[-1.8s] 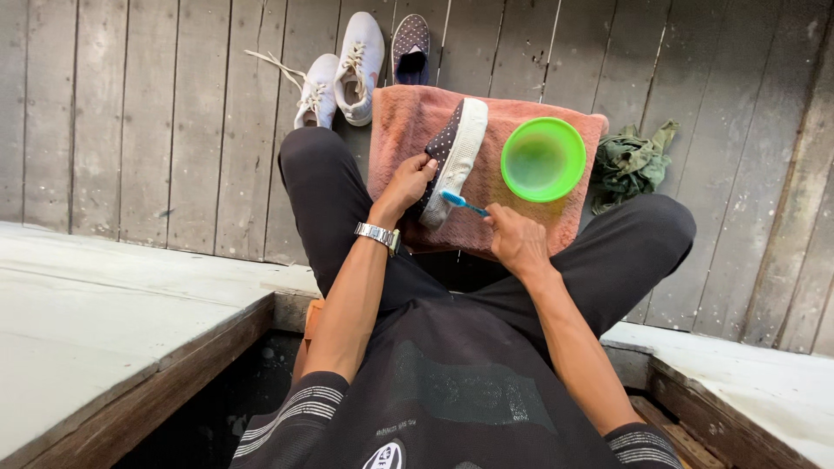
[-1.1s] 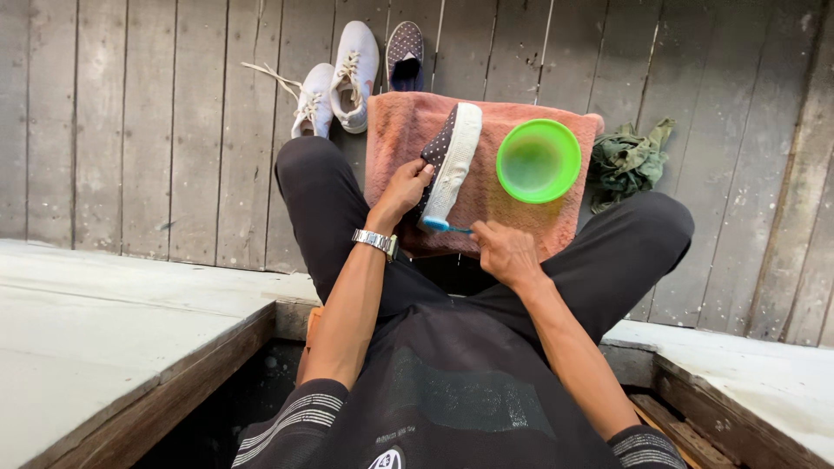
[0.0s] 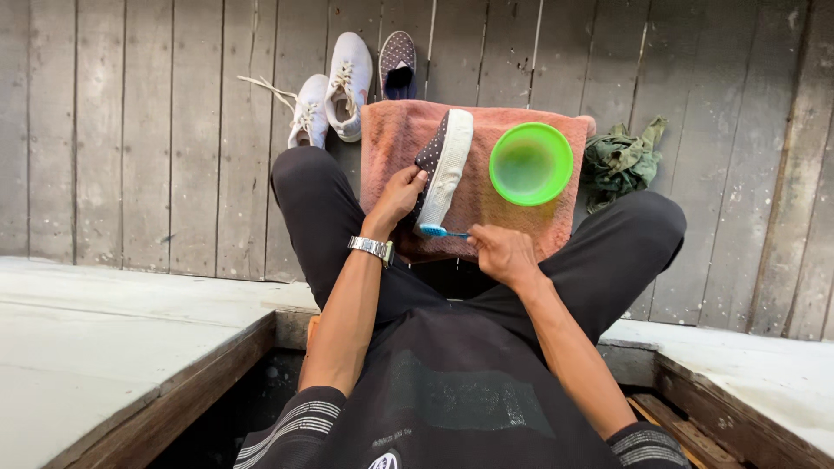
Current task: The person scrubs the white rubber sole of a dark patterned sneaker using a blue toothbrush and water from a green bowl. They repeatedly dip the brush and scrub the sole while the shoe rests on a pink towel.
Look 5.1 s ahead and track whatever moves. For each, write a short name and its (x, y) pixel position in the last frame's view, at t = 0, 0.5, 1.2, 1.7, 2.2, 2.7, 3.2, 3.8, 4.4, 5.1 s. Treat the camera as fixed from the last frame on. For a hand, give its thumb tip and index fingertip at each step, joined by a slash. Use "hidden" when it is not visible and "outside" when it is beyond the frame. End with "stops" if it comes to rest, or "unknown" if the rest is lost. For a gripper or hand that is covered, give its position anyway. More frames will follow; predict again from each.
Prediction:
blue toothbrush: (450, 234) (463, 208) (463, 205) (465, 201) (475, 174) (482, 153) (482, 150) (485, 160) (485, 159) (486, 147)
right hand: (471, 238)/(474, 241) (488, 218)/(479, 216) (486, 207)/(483, 214) (486, 203)/(489, 210) (495, 182)/(502, 188) (502, 162)/(511, 171) (503, 160)/(508, 169) (504, 171)/(509, 180) (505, 170)/(507, 176) (502, 161)/(507, 171)

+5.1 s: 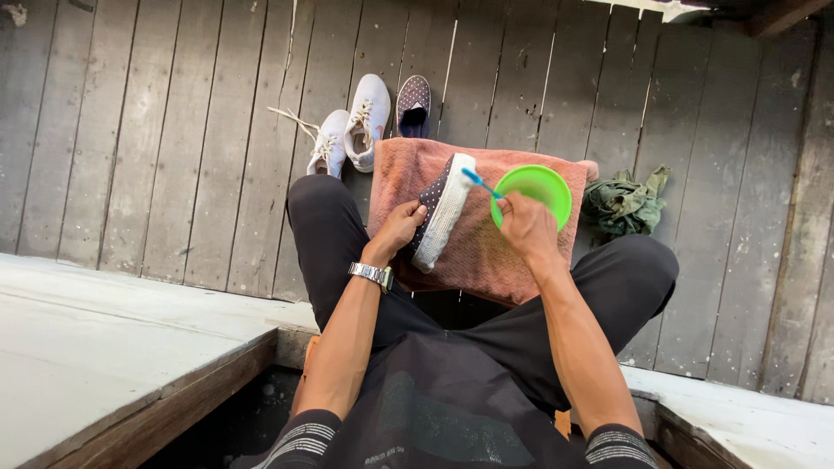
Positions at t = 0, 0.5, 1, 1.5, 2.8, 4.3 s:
blue toothbrush: (486, 186) (485, 180) (493, 177) (484, 181) (476, 194) (479, 214)
right hand: (500, 200)/(505, 210) (500, 192)/(509, 205) (509, 189)/(517, 201) (495, 194)/(500, 210) (489, 212)/(496, 221) (487, 229)/(498, 241)

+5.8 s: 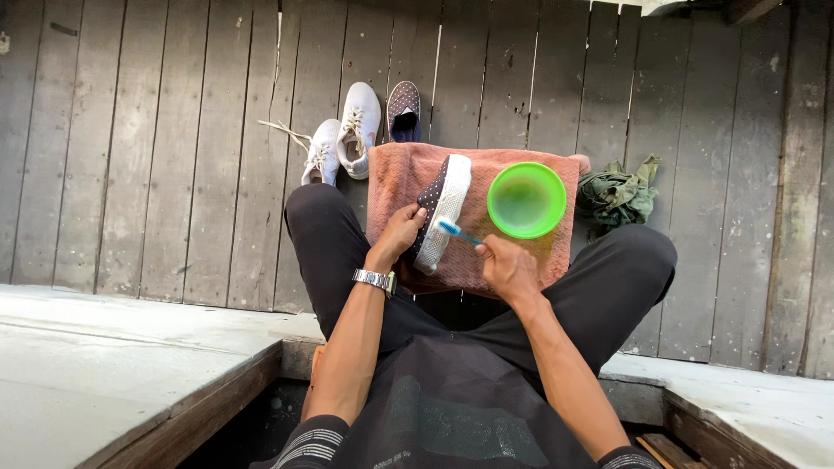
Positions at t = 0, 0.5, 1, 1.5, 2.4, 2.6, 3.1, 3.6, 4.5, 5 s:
blue toothbrush: (464, 236) (469, 231) (466, 236) (457, 256) (453, 262) (451, 265) (461, 247) (458, 256) (458, 250) (467, 234)
left hand: (423, 211)/(427, 221) (423, 210)/(427, 222) (422, 211)/(426, 223) (422, 212)/(426, 221) (424, 211)/(426, 222) (423, 212)/(427, 222) (423, 212)/(426, 221) (424, 210)/(427, 221) (423, 212)/(424, 223) (414, 242)/(407, 236)
right hand: (479, 245)/(486, 252) (483, 242)/(488, 248) (481, 245)/(486, 251) (475, 261)/(479, 267) (471, 268)/(474, 273) (468, 271)/(471, 276) (477, 256)/(481, 260) (476, 263)/(477, 267) (476, 259)/(479, 264) (482, 250)/(484, 258)

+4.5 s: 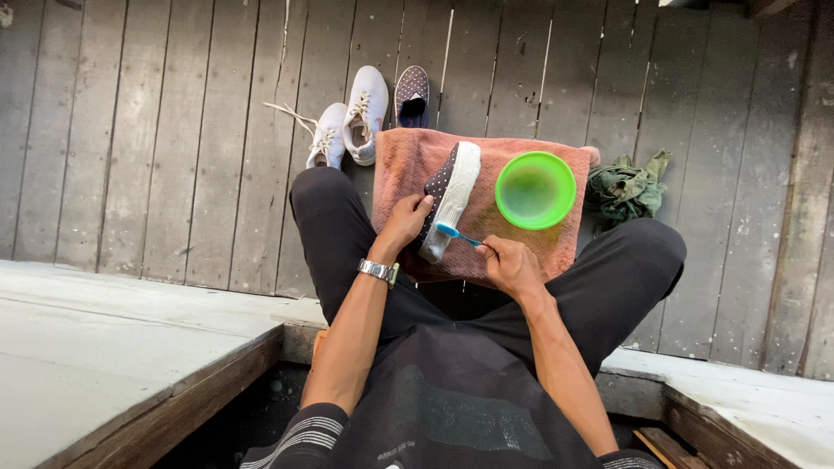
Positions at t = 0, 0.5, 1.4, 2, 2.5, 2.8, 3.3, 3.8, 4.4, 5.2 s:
dark polka-dot sneaker with white sole: (448, 202) (446, 202) (440, 221) (433, 233) (423, 222) (419, 225) (424, 227) (423, 229) (428, 229) (450, 232)
blue toothbrush: (464, 238) (473, 223) (484, 241) (467, 252) (472, 241) (466, 241) (458, 251) (444, 257) (446, 259) (485, 259)
left hand: (429, 199)/(429, 211) (419, 230)/(412, 223) (432, 192)/(440, 195) (401, 190)/(417, 207) (392, 179)/(398, 198) (384, 182)/(392, 201) (389, 183)/(396, 204) (387, 185)/(397, 201) (396, 183)/(410, 201) (435, 185)/(442, 204)
right hand: (481, 248)/(485, 253) (487, 239)/(490, 248) (495, 265)/(484, 284) (479, 270)/(470, 287) (480, 263)/(470, 278) (474, 264)/(465, 278) (467, 272)/(460, 284) (455, 280)/(447, 296) (458, 285)/(451, 302) (497, 283)/(490, 297)

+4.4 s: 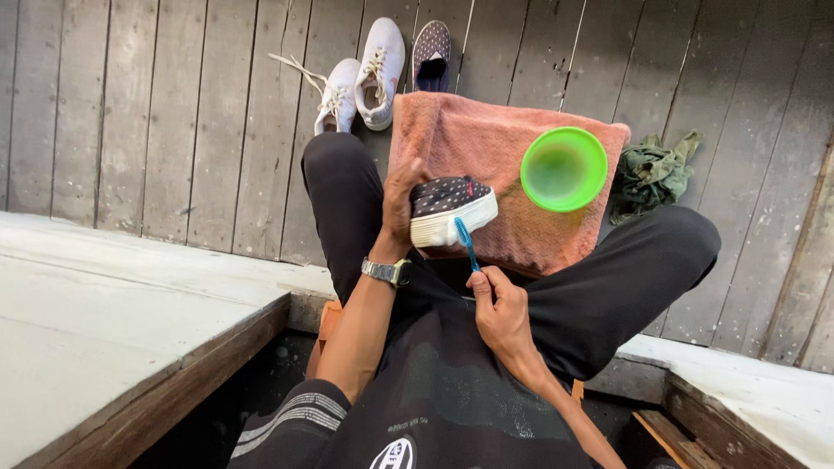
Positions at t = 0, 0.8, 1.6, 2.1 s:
dark polka-dot sneaker with white sole: (451, 211) (475, 216) (482, 214) (483, 215)
blue toothbrush: (468, 244) (511, 247) (517, 249) (506, 252)
left hand: (420, 158)/(433, 179) (463, 164)/(469, 185) (468, 163)/(474, 185) (471, 162)/(476, 187)
right hand: (479, 272)/(470, 288) (523, 274)/(513, 287) (528, 275)/(531, 280) (516, 278)/(525, 280)

